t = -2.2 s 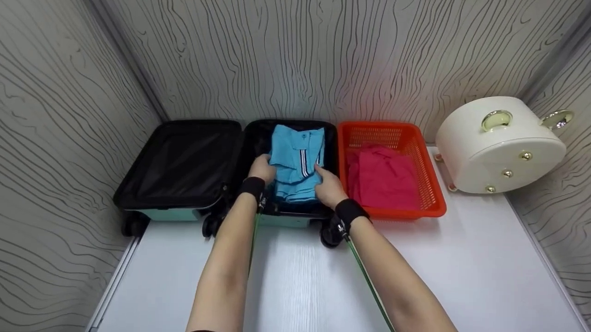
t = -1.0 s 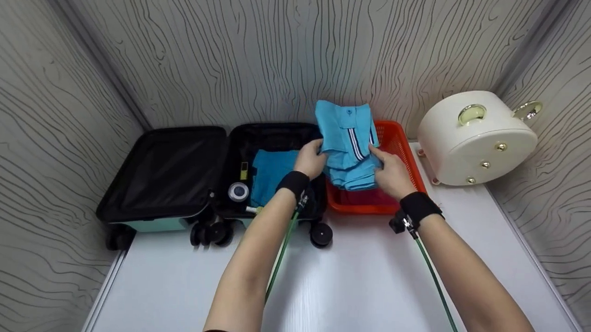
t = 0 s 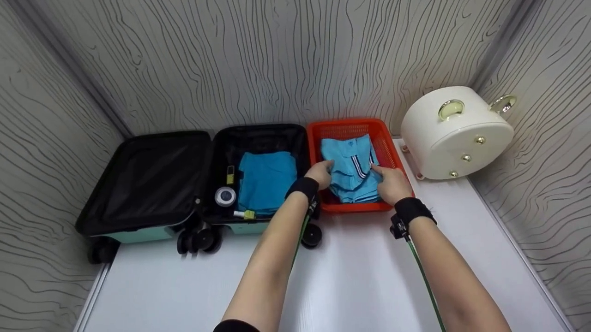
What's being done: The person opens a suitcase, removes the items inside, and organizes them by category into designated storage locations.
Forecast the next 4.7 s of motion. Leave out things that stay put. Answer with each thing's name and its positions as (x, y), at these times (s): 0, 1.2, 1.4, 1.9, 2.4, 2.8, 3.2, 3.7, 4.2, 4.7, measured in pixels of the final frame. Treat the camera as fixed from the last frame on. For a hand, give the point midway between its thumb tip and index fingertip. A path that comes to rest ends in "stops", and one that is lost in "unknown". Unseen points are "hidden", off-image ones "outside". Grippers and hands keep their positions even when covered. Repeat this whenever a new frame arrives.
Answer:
light blue folded garment with striped trim: (352, 168) (344, 180) stops
turquoise folded cloth: (267, 181) (267, 181) (267, 181) (267, 181) (267, 181) (264, 183) (266, 181) (265, 179) (266, 175) (275, 162)
left hand: (337, 176) (305, 164) (290, 164) (258, 178) (258, 202) (256, 200) (255, 198) (257, 198) (259, 179) (264, 162)
right hand: (385, 182) (359, 166) (340, 163) (302, 176) (293, 189) (290, 192) (290, 193) (289, 199) (290, 187) (301, 173)

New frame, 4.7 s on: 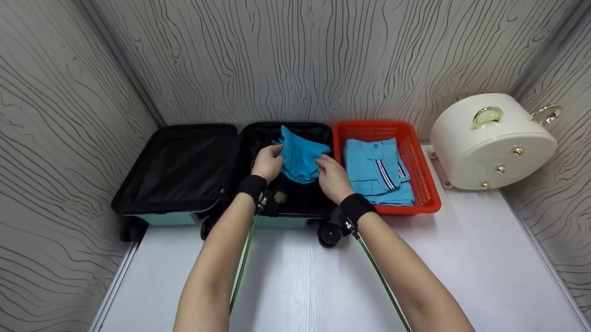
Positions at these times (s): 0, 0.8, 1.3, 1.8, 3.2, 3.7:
turquoise folded cloth: (301, 157) (358, 141) (372, 158) (373, 167) stops
left hand: (288, 158) (342, 147) (357, 163) (358, 180) (324, 167) (296, 186)
right hand: (324, 171) (387, 156) (400, 170) (403, 188) (414, 167) (489, 125)

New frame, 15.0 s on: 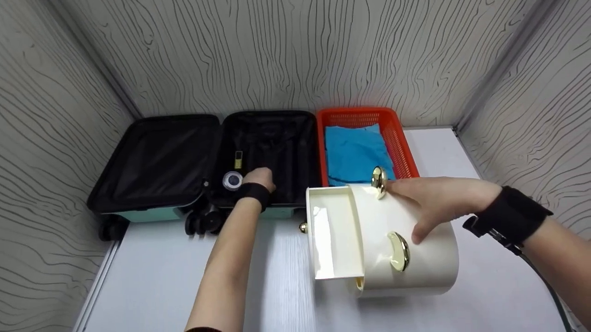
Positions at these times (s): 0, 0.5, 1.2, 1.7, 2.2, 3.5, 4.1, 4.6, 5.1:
small yellow bottle with white cap: hidden hidden hidden (285, 176) (308, 179) hidden (341, 238) stops

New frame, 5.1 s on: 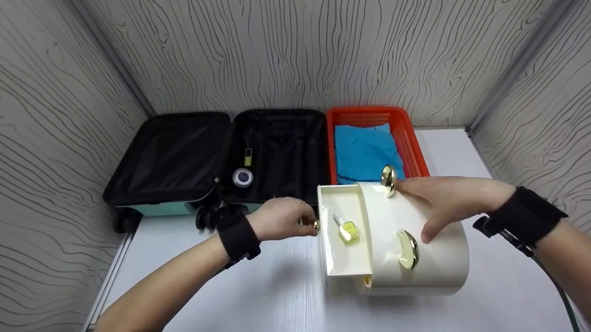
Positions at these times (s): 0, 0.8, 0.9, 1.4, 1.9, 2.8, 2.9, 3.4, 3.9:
cream top drawer with gold knob: (344, 230) (351, 229) (354, 229) (360, 227) stops
left hand: (322, 240) (338, 238) (341, 238) (359, 241) (346, 221) (350, 250) (345, 250) (336, 251) (330, 249)

